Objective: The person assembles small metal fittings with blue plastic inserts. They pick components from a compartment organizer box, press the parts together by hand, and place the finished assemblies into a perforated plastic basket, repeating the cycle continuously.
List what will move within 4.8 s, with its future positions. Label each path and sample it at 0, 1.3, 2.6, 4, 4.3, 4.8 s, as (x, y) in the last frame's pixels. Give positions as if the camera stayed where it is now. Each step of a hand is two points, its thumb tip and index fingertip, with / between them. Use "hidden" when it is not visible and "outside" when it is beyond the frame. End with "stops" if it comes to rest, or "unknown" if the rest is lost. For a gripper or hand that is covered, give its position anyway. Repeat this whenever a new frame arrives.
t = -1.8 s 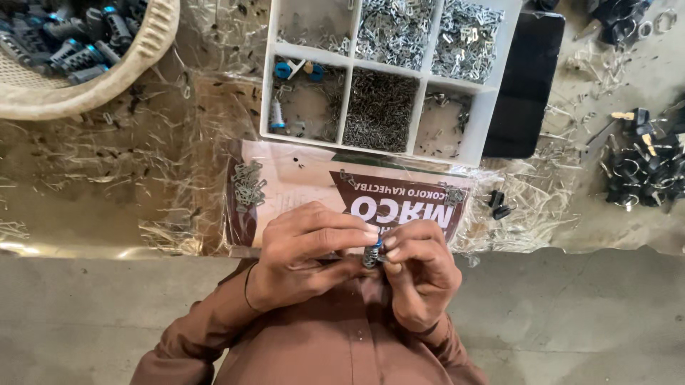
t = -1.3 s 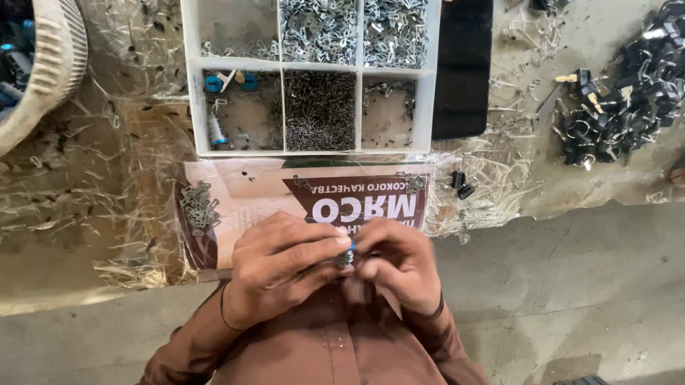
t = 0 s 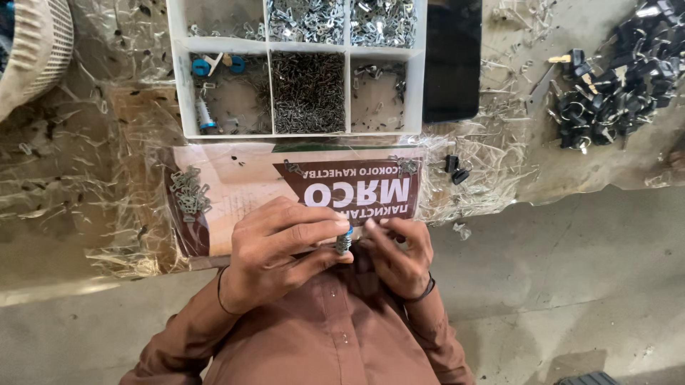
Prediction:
grey lock cylinder with blue cap: (344, 240) (326, 262) (350, 269) (332, 272) (286, 257) (333, 279)
left hand: (344, 256)/(342, 225) (335, 274)/(320, 246) (352, 279)/(349, 252) (331, 284)/(325, 257) (300, 268)/(271, 240) (331, 293)/(329, 258)
right hand: (366, 239)/(371, 223) (337, 216)/(336, 202) (378, 242)/(385, 230) (349, 276)/(349, 248) (305, 257)/(317, 200) (349, 301)/(353, 294)

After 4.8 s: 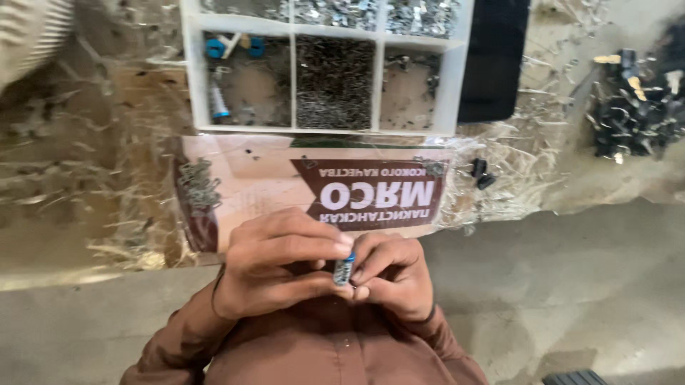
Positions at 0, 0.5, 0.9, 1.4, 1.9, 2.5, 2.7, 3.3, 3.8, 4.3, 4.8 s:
grey lock cylinder with blue cap: (344, 267) (342, 250) (344, 248) (347, 241) (351, 233) (347, 238) (331, 236) (338, 232) hidden hidden hidden
black-headed keys on a ring: (482, 174) (482, 174) (482, 174) (482, 174) (485, 173) (392, 237) (371, 231) (365, 233) hidden hidden hidden
left hand: (340, 281)/(342, 245) (342, 263)/(336, 233) (341, 265)/(337, 232) (344, 261)/(359, 238) (348, 243)/(352, 225) (346, 244)/(349, 227) (331, 241)/(331, 224) (339, 248)/(325, 219) (235, 234)/(222, 221) (369, 271)/(387, 256) (381, 252)/(393, 240)
right hand: (356, 288)/(361, 281) (369, 268)/(373, 261) (359, 252)/(366, 247) (370, 293)/(376, 230) (471, 178)/(493, 163) (390, 240)/(404, 223) (370, 232)/(377, 214) (364, 233)/(369, 216) (475, 151)/(457, 140) (429, 189)/(428, 160) (405, 196)/(402, 182)

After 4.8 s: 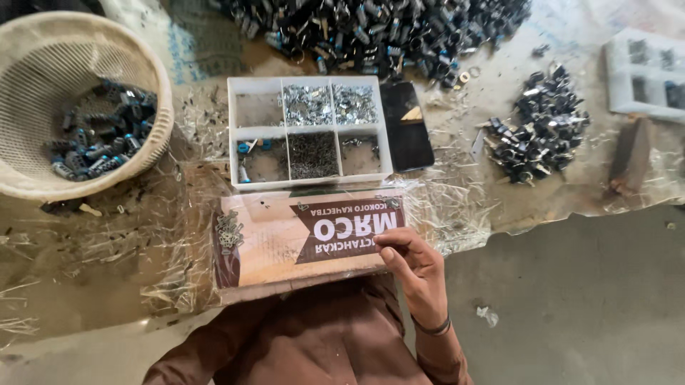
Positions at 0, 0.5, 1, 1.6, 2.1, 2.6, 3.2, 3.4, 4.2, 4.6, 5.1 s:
left hand: (384, 320)/(393, 309) (342, 336)/(350, 324) (274, 345)/(278, 336) (369, 90)/(385, 8) (429, 14)/outside (428, 16)/outside (411, 39)/outside (412, 45)/outside (414, 41)/outside (430, 21)/outside outside
right hand: (383, 250)/(379, 241) (387, 248)/(384, 240) (360, 244)/(365, 236) (353, 258)/(353, 253) (361, 235)/(360, 229) (425, 193)/(421, 187) outside outside outside outside outside

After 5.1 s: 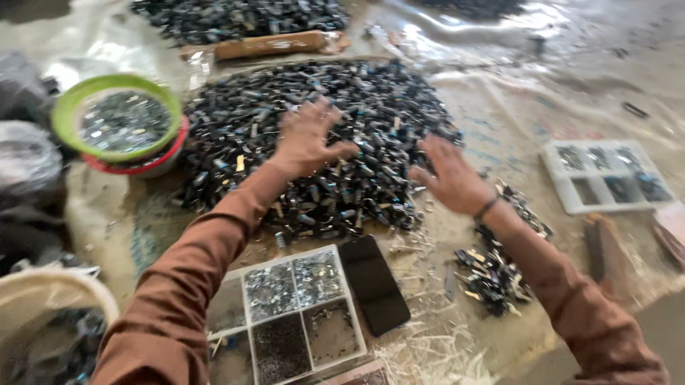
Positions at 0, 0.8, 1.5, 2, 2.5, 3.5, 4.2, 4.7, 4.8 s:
grey lock cylinder with blue cap: outside outside outside outside hidden hidden hidden (263, 338) (265, 338)
black-headed keys on a ring: hidden hidden hidden hidden (446, 330) (424, 349) stops
left hand: (380, 152)/(356, 89) (379, 288)/(387, 250) (382, 368)/(379, 312) (419, 350)/(436, 332) (222, 347)/(229, 334) outside/(238, 368) (304, 384)/(300, 361) (285, 345)/(275, 310) (291, 349)/(282, 319)
right hand: (389, 163)/(403, 122) (474, 212)/(467, 206) (481, 262)/(462, 272) (399, 347)/(393, 328) (449, 332)/(451, 327) outside (327, 366)/(324, 329) (300, 329)/(299, 318) (304, 331)/(308, 321)

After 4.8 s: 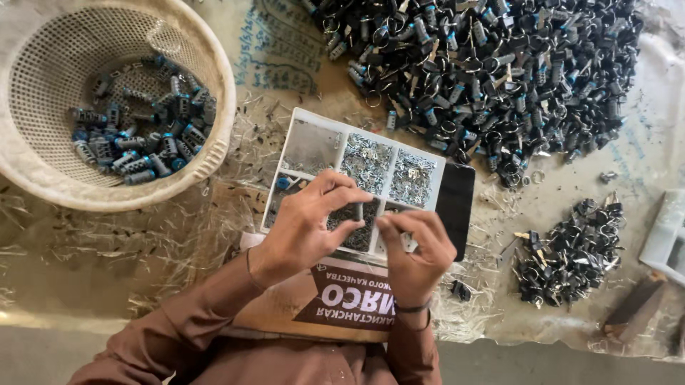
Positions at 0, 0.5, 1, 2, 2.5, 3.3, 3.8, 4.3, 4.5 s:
right hand: (379, 217)/(389, 211) (370, 227)/(375, 212) (372, 215)/(381, 203) (382, 229)/(391, 223) (381, 228)/(393, 223) (375, 214)/(378, 206) (364, 223)/(373, 213) (375, 219)/(381, 214) (367, 220)/(376, 216)

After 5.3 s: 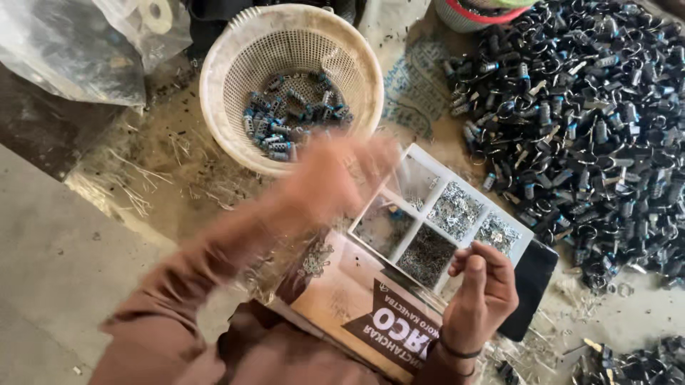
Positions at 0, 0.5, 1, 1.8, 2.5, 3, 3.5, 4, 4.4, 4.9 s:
cream perforated plastic basket: (291, 90) (291, 90) (291, 90) (304, 125) stops
handful of blue-capped lock cylinders: hidden hidden hidden (321, 158) (319, 144) (422, 224) (406, 227) (414, 247) stops
handful of blue-capped lock cylinders: hidden hidden hidden hidden hidden hidden hidden (325, 140) (323, 115) (397, 217)
left hand: (386, 175)/(394, 170) (279, 150)/(286, 120) (292, 95)/(310, 72) (330, 190)/(339, 123) (317, 152)/(326, 134) (391, 215)/(400, 207) (370, 243)/(399, 229) (324, 181)/(351, 117) (319, 132)/(332, 119) (385, 230)/(404, 216)
right hand: (480, 256)/(479, 244) (460, 256)/(463, 243) (463, 257)/(466, 248) (442, 249)/(450, 236) (406, 210)/(440, 169) (439, 264)/(459, 230) (446, 271)/(459, 243) (443, 272)/(455, 245) stops

